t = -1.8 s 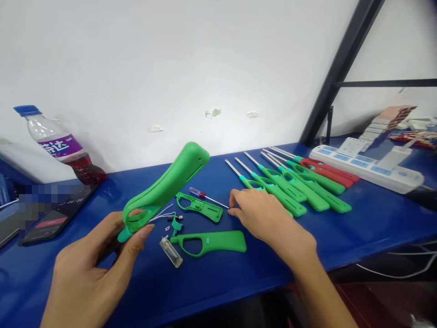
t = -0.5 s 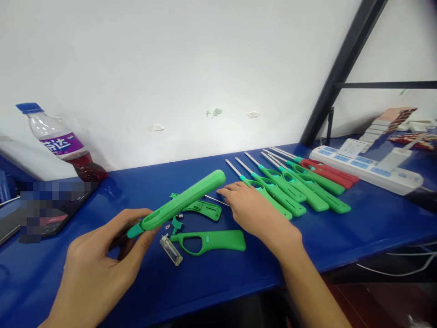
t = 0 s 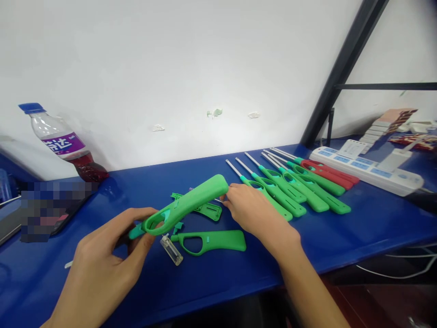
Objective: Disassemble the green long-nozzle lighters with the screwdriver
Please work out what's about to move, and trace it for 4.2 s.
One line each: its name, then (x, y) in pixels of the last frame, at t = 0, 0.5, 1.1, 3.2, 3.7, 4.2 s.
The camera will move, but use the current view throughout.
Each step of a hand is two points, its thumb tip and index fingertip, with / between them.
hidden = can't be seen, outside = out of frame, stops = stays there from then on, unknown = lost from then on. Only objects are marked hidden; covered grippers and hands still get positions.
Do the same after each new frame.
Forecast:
green long-nozzle lighter: (179, 210) (208, 285) (201, 260) hidden (183, 264) (183, 266)
small purple-and-red screwdriver: (216, 200) (211, 197) (217, 191) (232, 167) (224, 186) (238, 229)
smooth green lighter casing half: (210, 241) (210, 241) (213, 235) (211, 230) stops
clear lighter fuel tank: (171, 251) (171, 251) (176, 235) (169, 236) stops
left hand: (153, 229)/(155, 217) (166, 276)/(180, 259) (171, 256)/(184, 248) unknown
right hand: (230, 200)/(227, 204) (235, 202)/(231, 206) (240, 199)/(230, 199) (220, 181)/(217, 165) (216, 191)/(214, 192) (230, 233)/(224, 215)

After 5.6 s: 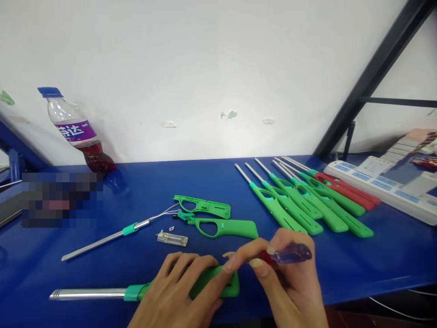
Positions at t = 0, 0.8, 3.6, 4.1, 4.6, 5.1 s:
small purple-and-red screwdriver: (268, 259) (248, 266) (245, 271) (249, 272) (247, 267) (245, 262)
right hand: (259, 249)/(271, 252) (242, 264)/(252, 225) (250, 273)/(242, 269) (260, 273)/(249, 287) unknown

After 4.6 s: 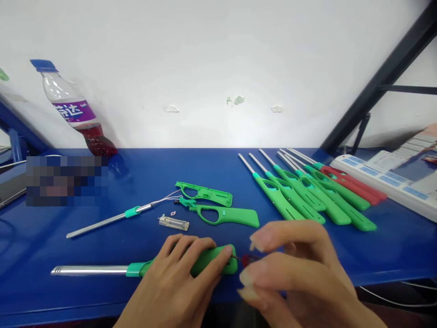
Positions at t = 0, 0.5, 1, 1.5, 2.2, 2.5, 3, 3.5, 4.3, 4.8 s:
small purple-and-red screwdriver: (252, 251) (250, 247) (252, 243) (253, 241) (252, 252) (249, 248) (249, 252) (249, 254) (245, 255) (249, 254)

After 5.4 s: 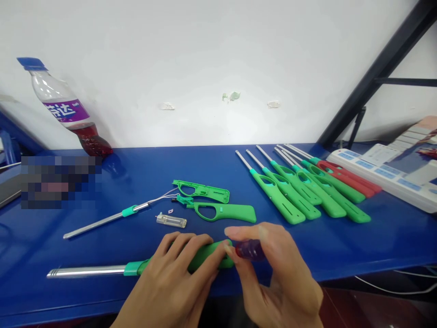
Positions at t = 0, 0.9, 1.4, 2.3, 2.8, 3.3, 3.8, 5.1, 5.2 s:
right hand: (246, 245)/(237, 238) (247, 247)/(249, 239) (248, 249)/(248, 243) (241, 249)/(260, 239) (242, 250)/(231, 249) (244, 252)/(230, 253) (240, 254)/(229, 257) (239, 258)/(227, 257) (240, 256)/(229, 252)

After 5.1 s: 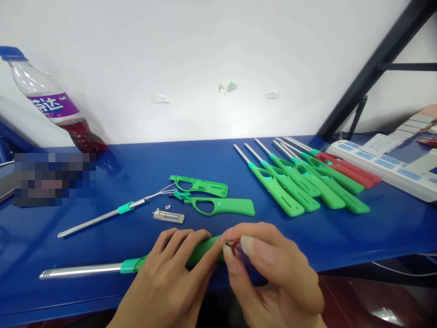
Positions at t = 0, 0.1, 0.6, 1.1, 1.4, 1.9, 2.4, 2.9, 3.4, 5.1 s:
small purple-and-red screwdriver: (238, 248) (238, 247) (238, 247) (239, 248) (239, 248) (237, 250) (243, 256) (240, 245) (251, 246) hidden
left hand: (202, 264)/(226, 239) (202, 263)/(226, 240) (202, 264)/(225, 242) (202, 263)/(225, 239) (202, 262)/(225, 238) (201, 263)/(218, 247) (200, 263)/(227, 237) stops
right hand: (236, 253)/(223, 253) (237, 251)/(225, 247) (236, 252)/(225, 249) (235, 254)/(223, 251) (236, 254)/(222, 250) (215, 270)/(222, 249) (233, 255)/(239, 247) (230, 257)/(232, 242) (255, 251)/(288, 253) unknown

